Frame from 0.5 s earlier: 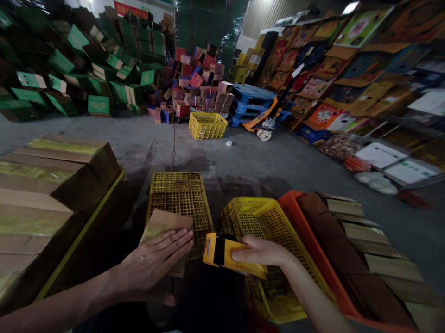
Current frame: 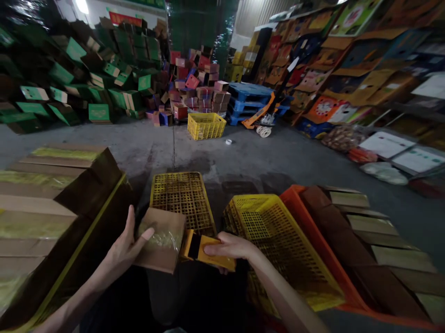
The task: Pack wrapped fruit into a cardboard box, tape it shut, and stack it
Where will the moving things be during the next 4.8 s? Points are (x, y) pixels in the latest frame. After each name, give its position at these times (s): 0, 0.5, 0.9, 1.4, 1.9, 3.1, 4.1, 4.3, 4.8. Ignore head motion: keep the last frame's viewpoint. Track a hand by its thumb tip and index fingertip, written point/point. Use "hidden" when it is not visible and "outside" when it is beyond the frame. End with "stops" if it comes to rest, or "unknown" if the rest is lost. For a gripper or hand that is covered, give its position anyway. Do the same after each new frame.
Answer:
small brown cardboard box: (161, 240) (173, 245) (163, 249) (158, 248) (161, 249) (163, 246) (165, 244) stops
yellow tape dispenser: (207, 251) (198, 246) (157, 242) (157, 240) (164, 239) (190, 244) (203, 247) (204, 247) (212, 249)
left hand: (150, 227)/(137, 207) (146, 227)/(160, 231) (126, 231)/(134, 220) (144, 260)/(138, 229) (155, 277)/(154, 235) (164, 279)/(166, 236) (182, 282)/(184, 238) (185, 282)/(187, 237) (190, 285)/(192, 239)
right hand: (205, 250)/(208, 257) (195, 245)/(203, 253) (154, 239)/(168, 248) (155, 238)/(169, 247) (162, 238)/(177, 246) (189, 242)/(202, 254) (199, 245)/(211, 257) (202, 247)/(213, 259) (207, 247)/(219, 259)

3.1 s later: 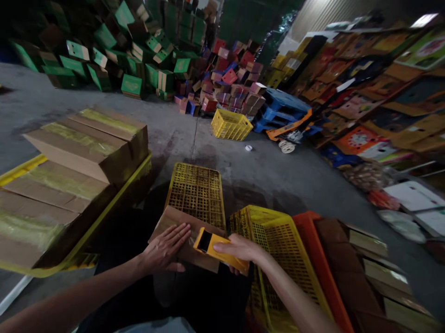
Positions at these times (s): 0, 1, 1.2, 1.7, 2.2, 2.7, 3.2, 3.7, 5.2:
small brown cardboard box: (188, 240) (189, 239) (189, 238) (191, 239) (192, 233) (193, 233) (196, 233) (198, 236) (193, 231)
yellow tape dispenser: (220, 250) (228, 256) (228, 256) (236, 260) (236, 262) (235, 266) (244, 274) (253, 282) (215, 200)
left hand: (185, 273)/(193, 233) (201, 281)/(209, 239) (203, 282)/(212, 239) (208, 286)/(217, 243) (204, 275)/(216, 239) (207, 280)/(221, 244) (214, 286)/(229, 251) (213, 286)/(228, 254) (200, 232)/(201, 213)
right hand: (215, 246)/(226, 261) (223, 251)/(232, 266) (225, 253)/(234, 268) (231, 256)/(240, 271) (236, 259)/(242, 273) (237, 265)/(242, 277) unknown

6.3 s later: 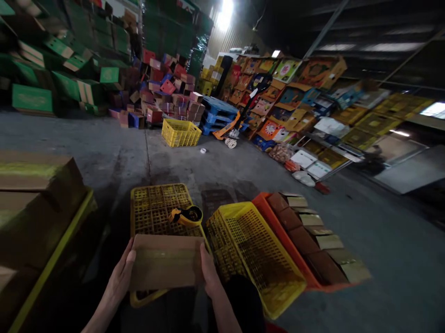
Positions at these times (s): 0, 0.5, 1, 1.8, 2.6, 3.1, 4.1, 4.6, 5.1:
left hand: (133, 247)/(132, 238) (131, 256)/(129, 244) (127, 257)/(129, 243) (163, 268)/(164, 247) (131, 289)/(126, 261) (130, 295)/(125, 266) (156, 279)/(155, 254) (161, 277)/(157, 250) (173, 284)/(167, 253)
right hand: (203, 243)/(194, 242) (201, 232)/(194, 235) (121, 282)/(128, 252) (181, 256)/(187, 237) (169, 261)/(176, 240) (166, 276)/(167, 253) (167, 265)/(160, 251) (188, 262)/(184, 245) (196, 242)/(196, 236)

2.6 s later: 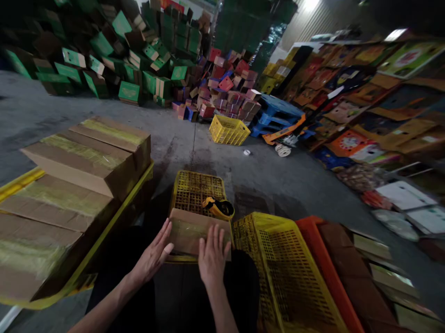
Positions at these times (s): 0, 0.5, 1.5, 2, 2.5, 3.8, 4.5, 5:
small brown cardboard box: (196, 234) (198, 236) (199, 237) (200, 241) (197, 238) (199, 238) (194, 238) (213, 243)
left hand: (170, 245)/(171, 224) (168, 250)/(169, 227) (188, 248)/(190, 229) (191, 248)/(193, 226) (200, 259)/(200, 232) (175, 245)/(170, 224) (227, 289)/(223, 240) (240, 302)/(237, 244)
right hand: (201, 240)/(209, 225) (196, 249)/(200, 232) (198, 241)/(195, 227) (215, 248)/(215, 232) (226, 236)/(226, 231) (216, 245)/(223, 232) unknown

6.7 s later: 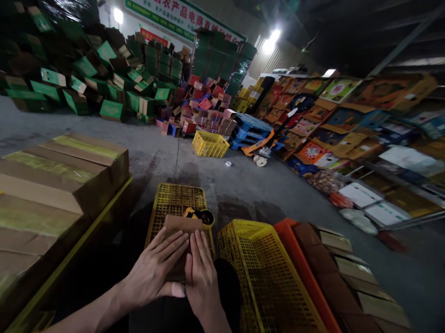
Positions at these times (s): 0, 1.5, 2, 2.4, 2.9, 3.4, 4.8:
small brown cardboard box: (184, 245) (186, 251) (185, 249) (176, 250) (177, 249) (177, 251) (176, 254)
left hand: (181, 297)/(190, 242) (154, 243)/(157, 231) (145, 249)/(152, 233) (148, 260)/(149, 239) (139, 254)/(147, 236) (171, 272)/(171, 243) (153, 259)/(154, 237)
right hand: (191, 257)/(193, 234) (210, 260)/(209, 235) (221, 260)/(221, 246) (195, 260)/(204, 245) (155, 258)/(157, 238) (185, 258)/(187, 240) (196, 268)/(204, 250)

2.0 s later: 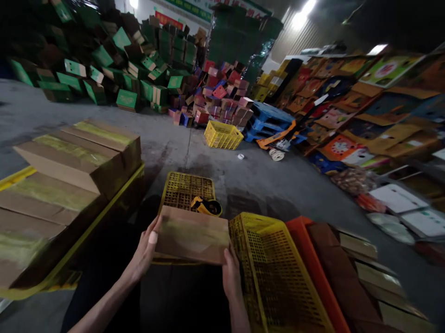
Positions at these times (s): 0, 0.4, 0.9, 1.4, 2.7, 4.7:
small brown cardboard box: (192, 236) (184, 237) (185, 235) (185, 237) (183, 240) (199, 231)
left hand: (154, 231)/(162, 217) (157, 242)/(159, 223) (149, 235)/(157, 220) (178, 256)/(179, 229) (162, 242)/(163, 222) (225, 286)/(223, 228)
right hand: (227, 251)/(228, 238) (202, 248)/(212, 235) (163, 241)/(166, 223) (192, 244)/(195, 228) (202, 255)/(211, 240) (221, 235)/(218, 221)

